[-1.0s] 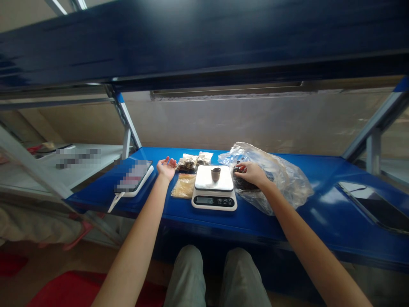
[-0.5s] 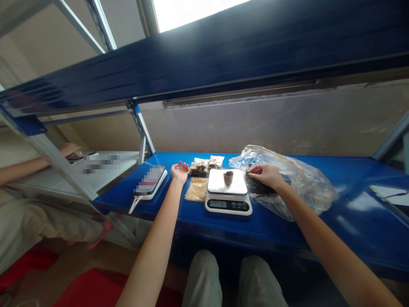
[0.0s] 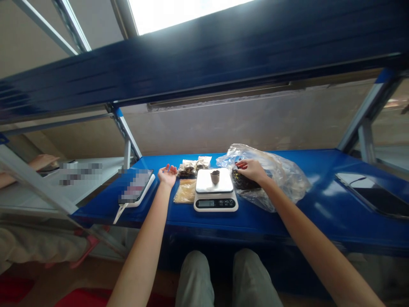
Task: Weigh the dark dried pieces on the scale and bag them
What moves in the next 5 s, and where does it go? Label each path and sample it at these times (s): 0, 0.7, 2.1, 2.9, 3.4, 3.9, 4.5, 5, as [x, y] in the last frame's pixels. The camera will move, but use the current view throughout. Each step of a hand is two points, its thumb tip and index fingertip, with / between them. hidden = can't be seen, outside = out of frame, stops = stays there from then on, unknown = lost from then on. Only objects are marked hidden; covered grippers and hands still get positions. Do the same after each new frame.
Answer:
pinch of dark dried pieces: hidden hidden [236, 166] [216, 170] [214, 173] hidden hidden hidden
right hand: [239, 171]/[236, 167] [236, 172]/[235, 166] [237, 168]/[235, 166] [220, 170]/[215, 169] [213, 179]/[212, 172] stops

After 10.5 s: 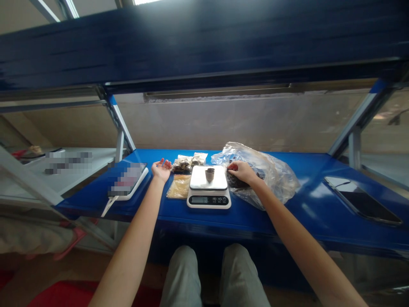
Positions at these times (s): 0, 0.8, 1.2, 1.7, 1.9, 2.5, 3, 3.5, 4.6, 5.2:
pinch of dark dried pieces: hidden hidden hidden hidden hidden [233, 166] [225, 161] [210, 167] hidden hidden
right hand: [230, 171]/[228, 170] [231, 169]/[230, 167] [233, 168]/[232, 167] [231, 174]/[231, 173] [232, 174]/[230, 172] [233, 168]/[232, 167] [225, 163]/[224, 161] [211, 167]/[207, 167] [208, 174]/[205, 169] [208, 174]/[205, 165]

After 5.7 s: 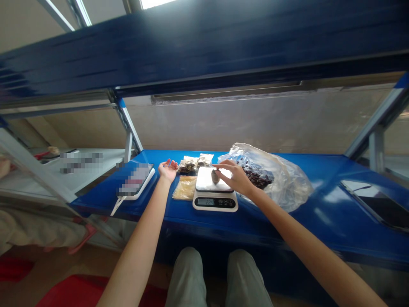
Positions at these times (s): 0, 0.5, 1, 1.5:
right hand: [217, 172]/[211, 167] [219, 167]/[215, 164] [240, 175]/[238, 175] [239, 172]/[235, 168]

